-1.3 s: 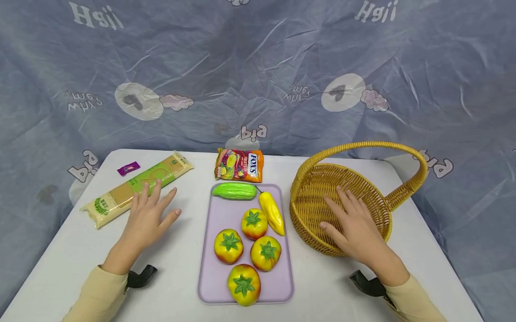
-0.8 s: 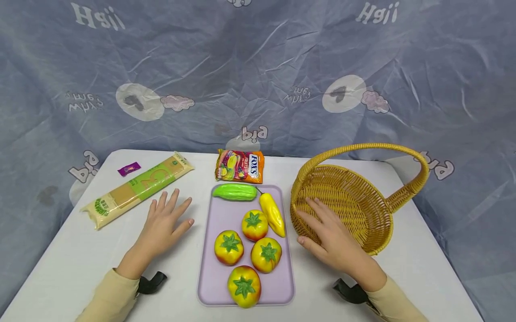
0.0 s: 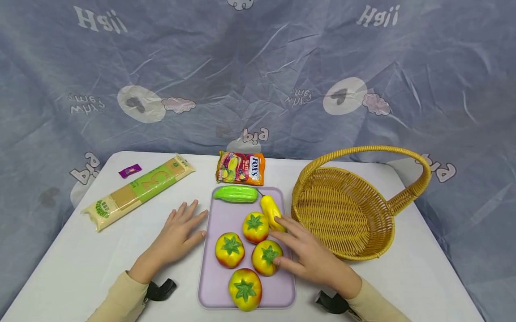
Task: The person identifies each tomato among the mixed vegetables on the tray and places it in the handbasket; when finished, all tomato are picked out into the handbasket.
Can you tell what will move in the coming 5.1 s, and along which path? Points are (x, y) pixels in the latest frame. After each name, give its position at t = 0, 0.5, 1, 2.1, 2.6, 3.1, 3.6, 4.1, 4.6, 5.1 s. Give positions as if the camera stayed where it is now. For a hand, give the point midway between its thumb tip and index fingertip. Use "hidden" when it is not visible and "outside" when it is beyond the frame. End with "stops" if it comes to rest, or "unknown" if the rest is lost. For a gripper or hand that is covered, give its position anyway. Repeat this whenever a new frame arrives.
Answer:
yellow-red tomato: (267, 258) (267, 258) (267, 258) (264, 256) (265, 257) (268, 252) (279, 242) (290, 231) (300, 222) (312, 212)
right hand: (276, 248) (270, 257) (269, 261) (267, 265) (266, 267) (270, 262) (280, 250) (293, 239) (304, 228) (315, 216)

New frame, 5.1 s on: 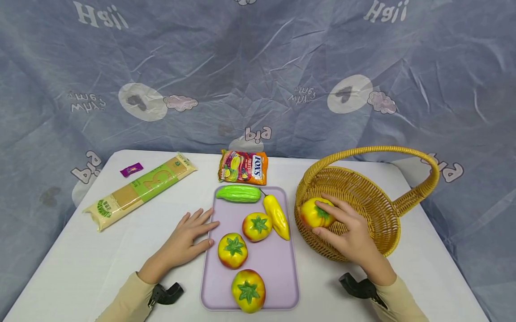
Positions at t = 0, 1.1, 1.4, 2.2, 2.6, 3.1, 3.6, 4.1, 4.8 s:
right hand: (319, 217) (327, 213) (325, 214) (334, 219) (331, 221) (329, 217) (329, 215) (334, 212) (294, 249)

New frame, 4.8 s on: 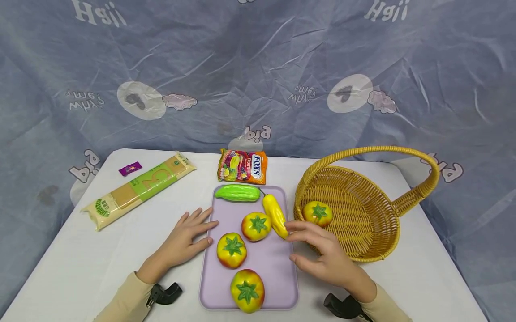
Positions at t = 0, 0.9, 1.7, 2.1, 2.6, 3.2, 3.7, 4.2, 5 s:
yellow-red tomato: (248, 291) (248, 291) (247, 290) (249, 289) (249, 289) (249, 290) (257, 284) (278, 260) (320, 232)
right hand: (293, 249) (258, 298) (255, 305) (256, 302) (256, 302) (257, 303) (264, 296) (285, 272) (328, 242)

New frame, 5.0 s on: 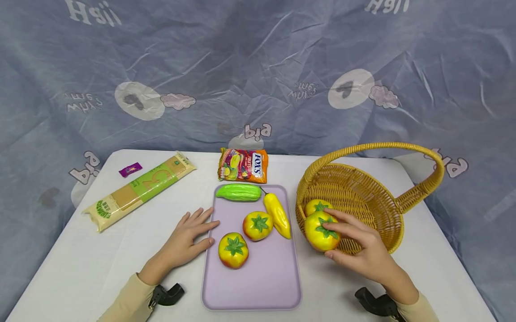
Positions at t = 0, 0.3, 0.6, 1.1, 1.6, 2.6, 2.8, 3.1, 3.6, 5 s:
yellow-red tomato: (322, 231) (339, 216) (344, 210) (351, 204) (353, 203) (350, 211) (351, 211) (350, 211) (348, 210) (344, 207)
right hand: (330, 242) (347, 227) (353, 218) (356, 208) (357, 206) (353, 212) (353, 213) (354, 213) (357, 211) (358, 210)

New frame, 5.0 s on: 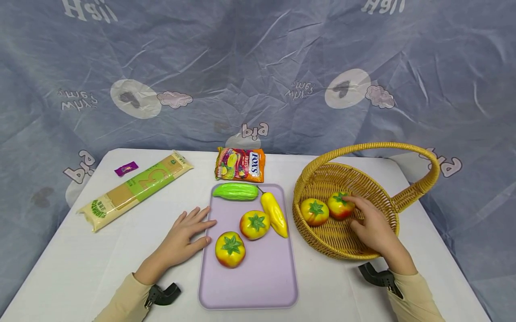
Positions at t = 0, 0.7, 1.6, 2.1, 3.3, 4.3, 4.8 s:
right hand: (354, 209) (357, 209) (358, 208) (357, 207) (357, 206) (322, 218) (281, 230)

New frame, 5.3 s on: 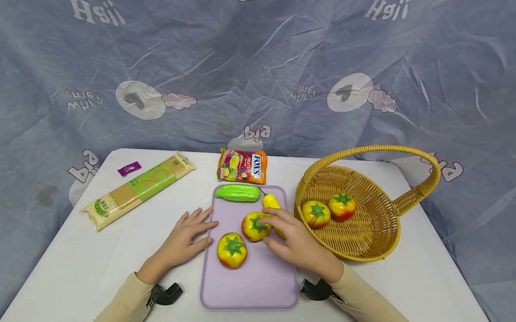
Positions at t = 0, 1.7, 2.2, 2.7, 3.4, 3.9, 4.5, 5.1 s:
yellow-red tomato: (256, 226) (256, 228) (255, 228) (256, 228) (255, 227) (258, 235) (258, 234) (272, 227)
right hand: (267, 232) (263, 235) (263, 233) (264, 233) (261, 234) (262, 242) (259, 242) (275, 235)

